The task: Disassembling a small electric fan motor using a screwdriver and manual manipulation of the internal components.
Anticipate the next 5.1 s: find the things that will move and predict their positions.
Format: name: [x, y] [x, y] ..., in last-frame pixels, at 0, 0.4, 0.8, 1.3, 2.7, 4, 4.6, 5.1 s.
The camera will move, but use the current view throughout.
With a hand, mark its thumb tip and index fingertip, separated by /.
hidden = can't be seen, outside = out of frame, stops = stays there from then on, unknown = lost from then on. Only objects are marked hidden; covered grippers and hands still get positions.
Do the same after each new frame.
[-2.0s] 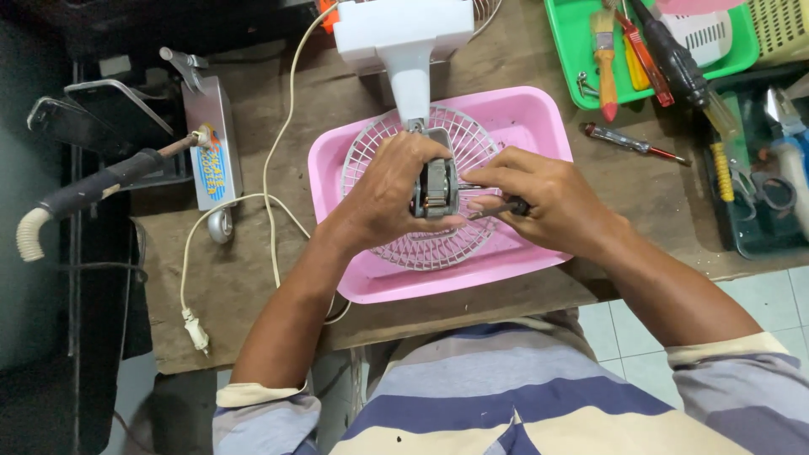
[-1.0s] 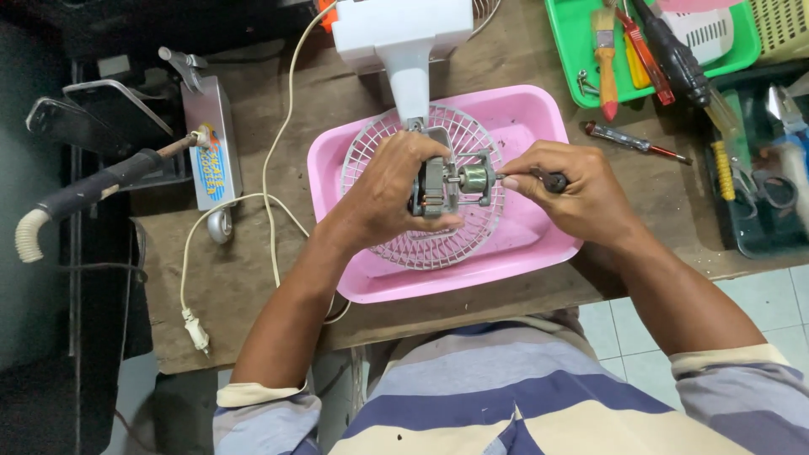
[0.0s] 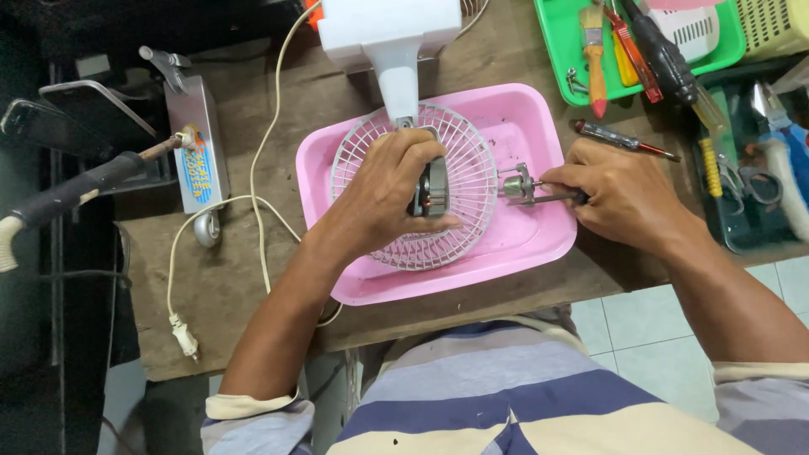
black-handled screwdriver: [571, 196] [571, 198] [517, 193] [504, 187] [495, 181] [479, 163] [477, 160] [508, 158]
motor stator with yellow coil: [434, 187] [442, 186] [452, 188] [451, 188] [453, 186] [445, 185] [432, 183] [434, 185]
left hand: [460, 228]/[443, 155] [466, 223]/[447, 159] [457, 218]/[459, 152] [465, 249]/[469, 130] [473, 268]/[462, 109] [479, 265]/[432, 103] [450, 210]/[417, 165] [446, 205]/[410, 186]
right hand: [556, 189]/[543, 178] [550, 196]/[538, 177] [477, 201]/[464, 180] [464, 199]/[456, 186] [456, 202]/[460, 194] [440, 190]/[434, 153] [443, 181]/[436, 153] [473, 167]/[466, 158]

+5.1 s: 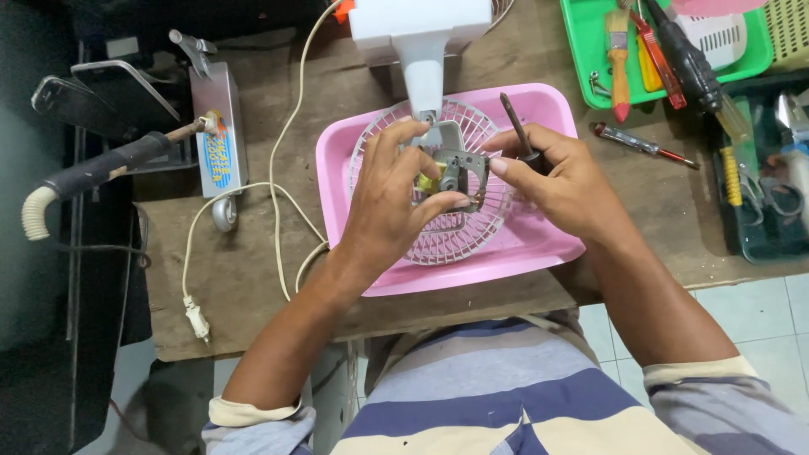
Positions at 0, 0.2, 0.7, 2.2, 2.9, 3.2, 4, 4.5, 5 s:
black-handled screwdriver: [531, 155] [534, 156] [533, 158] [630, 117] outside [651, 15] [653, 168] [617, 176] [625, 183]
small gray metal bearing bracket: [450, 181] [450, 179] [446, 180] [543, 100] [605, 4] [585, 18] [575, 38] stops
left hand: [466, 200]/[432, 179] [464, 197]/[432, 183] [449, 178]/[438, 186] [553, 89]/[530, 104] [696, 255]/[619, 250] unknown
right hand: [496, 164]/[488, 155] [498, 165]/[487, 154] [498, 168]/[491, 157] [560, 124]/[568, 92] [601, 13]/outside [589, 18]/[595, 12] [628, 171]/[640, 153] [619, 162]/[631, 143] [460, 224]/[459, 148]

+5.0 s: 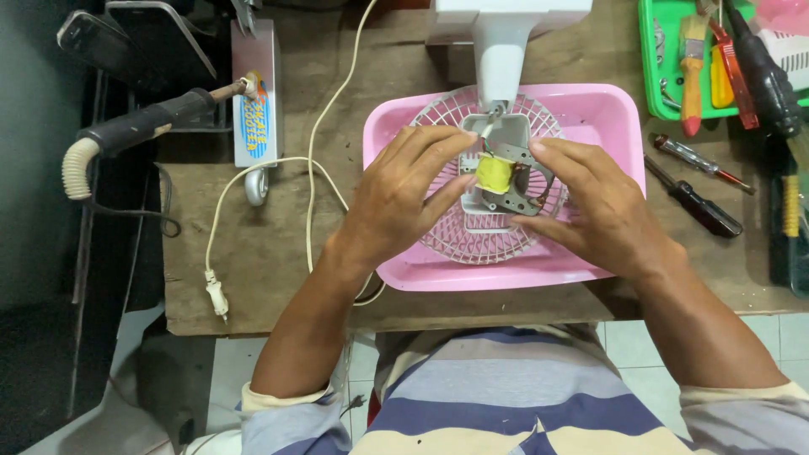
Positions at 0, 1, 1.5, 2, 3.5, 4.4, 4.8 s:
motor stator with yellow coil: [512, 177] [545, 136] [523, 152] [499, 158] [469, 134] [476, 141] [476, 142]
left hand: [475, 177]/[472, 138] [507, 190]/[502, 135] [513, 199]/[493, 127] [505, 207]/[494, 117] [475, 169]/[465, 84] [489, 182]/[474, 90] [489, 184]/[473, 93]
right hand: [517, 228]/[538, 148] [595, 101]/[567, 101] [560, 126]/[568, 109] [488, 204]/[523, 108] [509, 175]/[519, 199] [722, 44]/[728, 49] [689, 65]/[664, 45]

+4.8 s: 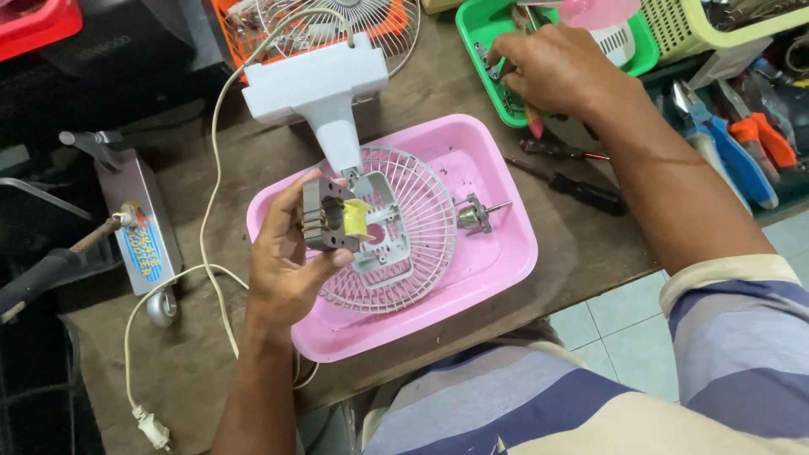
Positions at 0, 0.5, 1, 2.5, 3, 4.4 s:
motor stator with yellow coil: [335, 216] [331, 216] [317, 215] [312, 212] [312, 213] [343, 197]
left hand: [351, 255]/[314, 176] [348, 254]/[314, 175] [325, 251]/[306, 173] [290, 236]/[290, 165] [286, 239]/[287, 170] [332, 222]/[298, 157]
right hand: [518, 76]/[495, 64] [513, 70]/[500, 50] [503, 252]/[477, 232] [368, 203]/[342, 188] [365, 205]/[352, 191] [364, 228]/[351, 166]

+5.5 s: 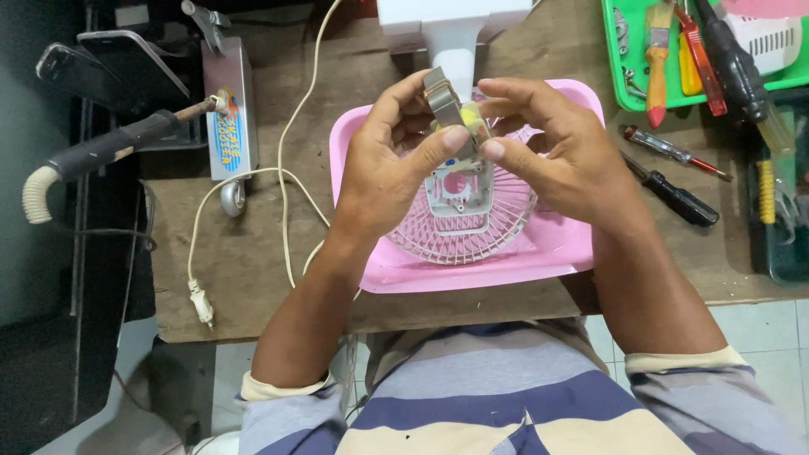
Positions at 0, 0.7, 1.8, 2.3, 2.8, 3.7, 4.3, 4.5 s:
motor stator with yellow coil: [453, 116] [444, 117] [451, 118] [457, 115] [450, 117] [476, 158] [500, 143] [506, 137]
left hand: [460, 133]/[439, 74] [439, 123]/[422, 76] [451, 132]/[429, 75] [462, 137]/[442, 71] [452, 138]/[426, 72] [488, 201]/[478, 112] [472, 196]/[457, 98] [478, 187]/[454, 95]
right hand: [489, 144]/[483, 91] [477, 194]/[460, 194] unknown

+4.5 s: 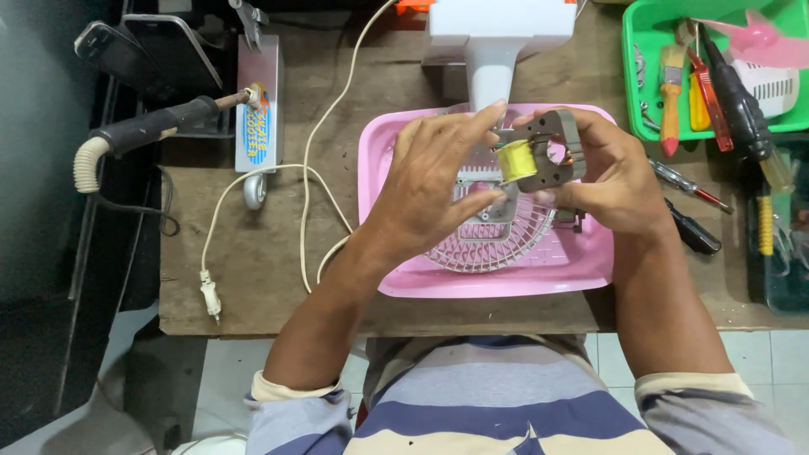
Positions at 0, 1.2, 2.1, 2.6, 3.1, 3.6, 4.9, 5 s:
motor stator with yellow coil: [540, 153] [541, 148] [534, 152] [512, 165] [498, 167] stops
left hand: [504, 200]/[498, 109] [492, 168]/[491, 106] [432, 124]/[426, 154] [524, 224]/[507, 114] [513, 215]/[508, 126] [494, 203]/[497, 124] [489, 207]/[496, 130] [490, 209]/[495, 129]
right hand: [532, 198]/[533, 125] [537, 195]/[534, 121] [528, 201]/[527, 123] [518, 200]/[522, 123] [500, 222]/[514, 122] [707, 98]/[680, 103] outside/[760, 103] outside/[788, 95]

